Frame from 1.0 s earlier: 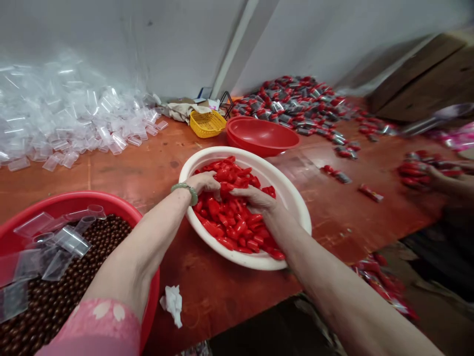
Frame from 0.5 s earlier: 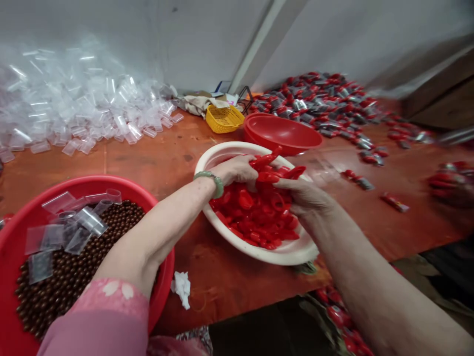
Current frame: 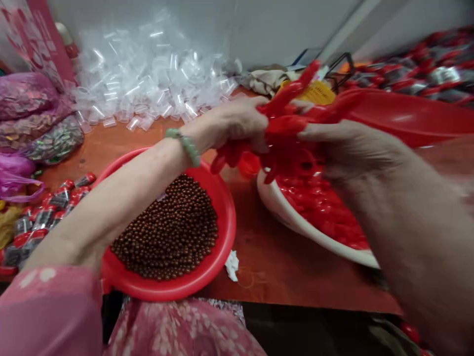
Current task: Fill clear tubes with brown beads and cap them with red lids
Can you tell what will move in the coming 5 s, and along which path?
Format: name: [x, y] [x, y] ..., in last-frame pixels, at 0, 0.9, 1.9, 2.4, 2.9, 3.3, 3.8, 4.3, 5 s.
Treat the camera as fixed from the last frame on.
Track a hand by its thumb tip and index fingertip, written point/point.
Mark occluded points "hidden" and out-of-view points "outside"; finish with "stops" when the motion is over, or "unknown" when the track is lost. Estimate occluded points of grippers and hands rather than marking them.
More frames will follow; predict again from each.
bunch of red lids: [285, 133] [179, 208] [170, 207] [171, 199] [176, 206] [163, 191] stops
left hand: [242, 154]/[269, 136] [177, 211]/[191, 199] [174, 207]/[188, 180] [140, 203]/[148, 196] [127, 230]/[130, 227] [121, 222]/[128, 225] [122, 213]/[129, 213] [119, 214]/[129, 211] [119, 220]/[129, 220]
right hand: [272, 132]/[267, 112] [167, 203]/[167, 197] [184, 187]/[176, 172] [156, 251]/[149, 242] [178, 197]/[167, 198] [163, 220]/[153, 218] [161, 222]/[154, 226] [135, 214]/[130, 207] [137, 244]/[149, 247]

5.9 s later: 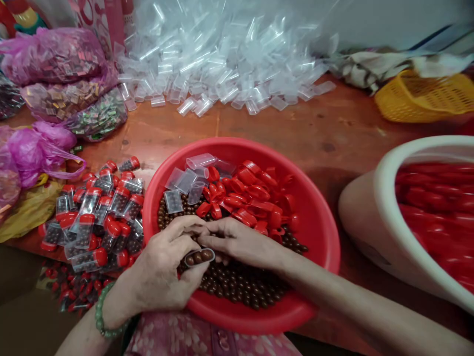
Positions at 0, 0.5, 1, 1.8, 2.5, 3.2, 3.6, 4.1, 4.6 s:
clear tube: [199, 258] [198, 261] [197, 256] [179, 224] [188, 230] [184, 231] [183, 233] [183, 232] [184, 236]
left hand: [204, 259]/[212, 259] [209, 268]/[213, 263] [201, 263]/[208, 262] [193, 225]/[194, 218] [211, 237]/[218, 226] [205, 231]/[213, 226] [184, 203]/[197, 233] [162, 202]/[207, 234] [178, 200]/[211, 229]
right hand: [196, 244]/[203, 253] [221, 273]/[215, 266] [206, 266]/[220, 270] [203, 215]/[202, 219] [201, 226]/[190, 223] [191, 244]/[180, 224] [205, 228]/[197, 207] [177, 258]/[178, 199] [178, 235]/[180, 207]

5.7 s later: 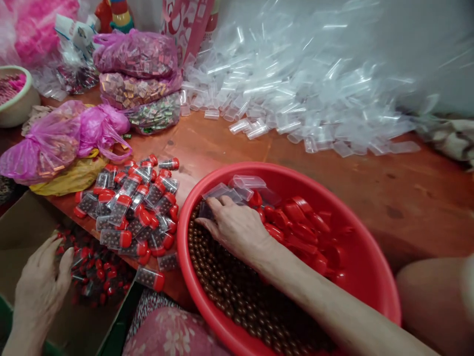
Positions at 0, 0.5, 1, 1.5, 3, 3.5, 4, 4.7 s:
clear tube: [209, 209] [227, 234] [222, 240] [227, 242] [246, 252] [249, 242] [247, 237] [235, 235]
red lid: hidden hidden hidden hidden hidden hidden [306, 256] [258, 256]
right hand: [201, 218]/[207, 208] [236, 237]/[226, 234] [214, 251]/[203, 241] [233, 257]/[220, 234] [264, 272]/[255, 266] [286, 253]/[268, 249] [296, 257]/[293, 256] [267, 261]/[260, 265]

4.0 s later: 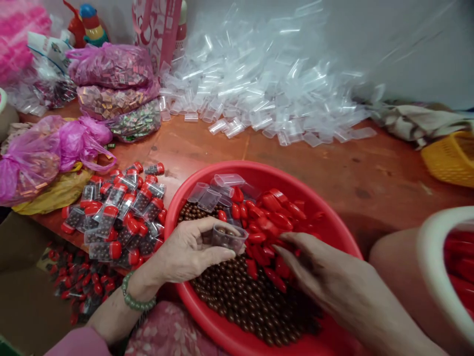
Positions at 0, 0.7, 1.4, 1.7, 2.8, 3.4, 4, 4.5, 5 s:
clear tube: [226, 237] [217, 236] [216, 225] [216, 228] [218, 234] [213, 231] [216, 228] [212, 228] [211, 232]
red lid: [285, 247] [241, 253] [242, 239] [246, 242] hidden [225, 218] [225, 212] [217, 215] [218, 219]
left hand: [238, 256]/[244, 240] [242, 253]/[234, 241] [240, 232]/[232, 227] [200, 197]/[235, 228] [234, 245]/[244, 240] [239, 238]/[245, 238] [228, 234]/[239, 232] [226, 233]/[222, 240] [229, 233]/[242, 240]
right hand: [276, 249]/[275, 249] [247, 257]/[244, 262] [241, 245]/[233, 234] [245, 232]/[233, 233] [234, 234]/[220, 233] [221, 216]/[211, 201] [228, 217]/[217, 202] [217, 232]/[211, 201] [209, 241]/[211, 201]

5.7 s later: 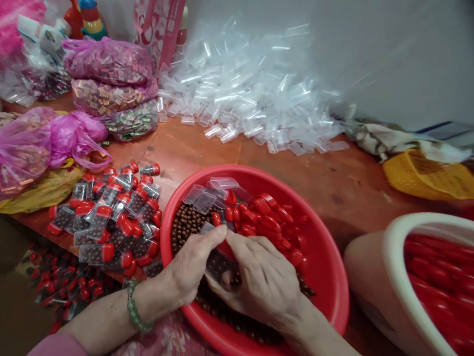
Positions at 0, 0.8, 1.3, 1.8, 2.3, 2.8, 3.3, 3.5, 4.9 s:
clear tube: hidden [207, 238] [206, 243] [205, 251] [207, 241] [216, 244] [216, 242] [217, 239] [219, 236]
red lid: hidden hidden hidden hidden hidden hidden [262, 227] [262, 224] [280, 248]
clear tube: hidden hidden hidden hidden [245, 237] [244, 232] [243, 227] [243, 227] hidden
left hand: [225, 228]/[236, 254] [45, 317]/[70, 296] [182, 257]/[196, 254] [197, 264]/[202, 220] [221, 249]/[228, 242] [221, 250]/[231, 242] [232, 251]/[231, 246] [239, 251]/[232, 242] [240, 267]/[239, 241]
right hand: [213, 266]/[224, 233] [220, 241]/[201, 231] [207, 247]/[203, 254] [204, 269]/[191, 248] [238, 242]/[226, 233] [220, 237]/[212, 241] [259, 235]/[243, 219] [259, 234]/[244, 214] [273, 251]/[264, 237]

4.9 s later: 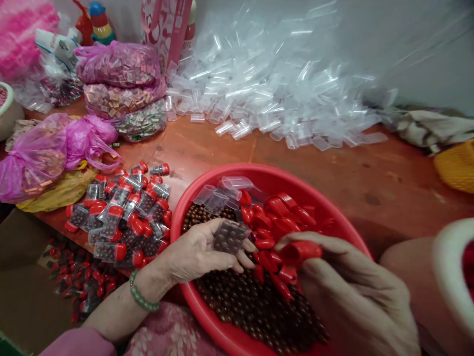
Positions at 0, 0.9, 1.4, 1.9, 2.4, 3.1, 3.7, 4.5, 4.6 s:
clear tube: [230, 237] [237, 241] [238, 233] [240, 235] [232, 227] [233, 238] [235, 234] [233, 231] [231, 231]
red lid: [299, 252] [263, 217] [268, 219] [273, 219] [269, 217] [237, 216] stops
left hand: [253, 271]/[252, 243] [254, 257]/[260, 245] [253, 249]/[269, 242] [252, 247]/[262, 238] [247, 249]/[254, 224] [242, 250]/[252, 240] [246, 234]/[254, 236] [236, 237]/[249, 237] [236, 234]/[248, 233]
right hand: [291, 255]/[281, 239] [267, 216]/[258, 208] [270, 223]/[265, 209] [275, 222]/[271, 208] [271, 220]/[270, 206] [237, 217]/[230, 211] [240, 215]/[239, 215] [240, 215]/[240, 215] [236, 217]/[237, 215]

